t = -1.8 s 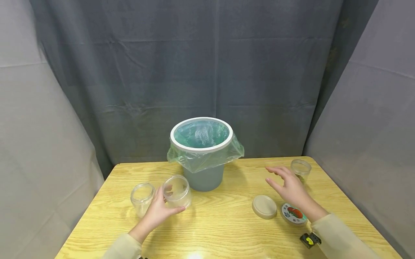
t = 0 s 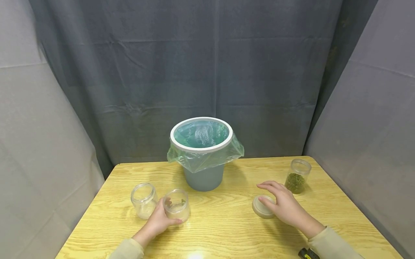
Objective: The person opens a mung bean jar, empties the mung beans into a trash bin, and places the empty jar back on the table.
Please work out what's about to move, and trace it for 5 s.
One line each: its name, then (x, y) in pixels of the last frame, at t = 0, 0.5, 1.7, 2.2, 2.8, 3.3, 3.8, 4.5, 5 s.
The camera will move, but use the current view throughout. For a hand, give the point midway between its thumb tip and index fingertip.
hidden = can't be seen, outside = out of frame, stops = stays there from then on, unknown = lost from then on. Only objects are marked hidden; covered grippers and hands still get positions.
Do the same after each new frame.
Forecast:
clear jar of mung beans: (298, 176) (298, 176) (298, 176) (298, 176) (298, 176) (296, 176) (296, 176) (285, 164) (269, 163)
clear plastic lid: (301, 165) (301, 165) (301, 165) (301, 165) (301, 165) (300, 166) (300, 166) (288, 152) (272, 148)
left hand: (183, 207) (179, 201) (198, 186) (197, 181) (199, 181) (201, 182) (199, 181) (196, 169) (197, 167)
right hand: (262, 190) (264, 188) (271, 179) (282, 171) (295, 163) (299, 162) (299, 162) (287, 149) (271, 147)

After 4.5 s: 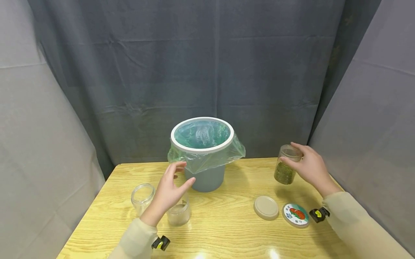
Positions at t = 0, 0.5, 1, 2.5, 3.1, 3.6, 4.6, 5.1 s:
clear jar of mung beans: (287, 165) (270, 164) (254, 165) (222, 182) (219, 185) (217, 189) (222, 211) (221, 216)
clear plastic lid: (290, 153) (274, 149) (257, 151) (223, 167) (220, 172) (224, 177) (235, 201) (234, 206)
left hand: (197, 170) (198, 167) (200, 169) (225, 184) (227, 191) (226, 192) (229, 215) (229, 220)
right hand: (290, 149) (273, 147) (257, 149) (224, 166) (220, 172) (224, 175) (231, 198) (230, 204)

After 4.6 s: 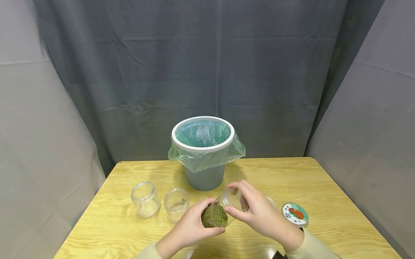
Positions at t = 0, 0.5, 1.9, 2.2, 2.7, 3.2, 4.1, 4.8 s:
clear jar of mung beans: (222, 209) (221, 213) (222, 224) (221, 224) (220, 224) (219, 222) (218, 228) (218, 212)
clear plastic lid: (235, 199) (234, 204) (234, 210) (232, 212) (230, 212) (231, 211) (229, 217) (232, 203)
left hand: (228, 213) (228, 218) (229, 229) (229, 232) (227, 230) (226, 229) (227, 232) (223, 216)
right hand: (231, 197) (230, 202) (227, 208) (227, 209) (226, 208) (226, 209) (224, 214) (229, 201)

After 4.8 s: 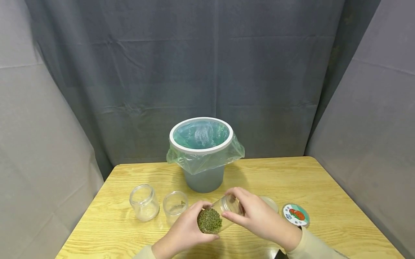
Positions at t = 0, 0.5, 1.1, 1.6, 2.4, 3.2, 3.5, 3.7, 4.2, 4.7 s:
left hand: (222, 218) (222, 222) (221, 222) (218, 211) stops
right hand: (228, 203) (228, 207) (230, 212) (232, 194) (229, 197) (233, 206) (232, 195) (232, 195) (229, 199) (230, 201)

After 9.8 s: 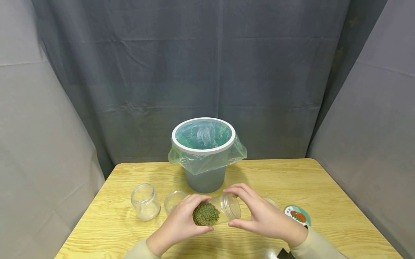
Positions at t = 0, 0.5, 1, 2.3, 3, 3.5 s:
clear jar of mung beans: (215, 211) (215, 210) (213, 210) (198, 196) (198, 196) (199, 199)
clear plastic lid: (231, 206) (231, 205) (236, 204) (275, 183) (289, 193) (291, 195)
left hand: (218, 211) (218, 211) (217, 211) (207, 198) stops
right hand: (231, 205) (232, 202) (236, 201) (272, 180) (287, 189) (289, 191)

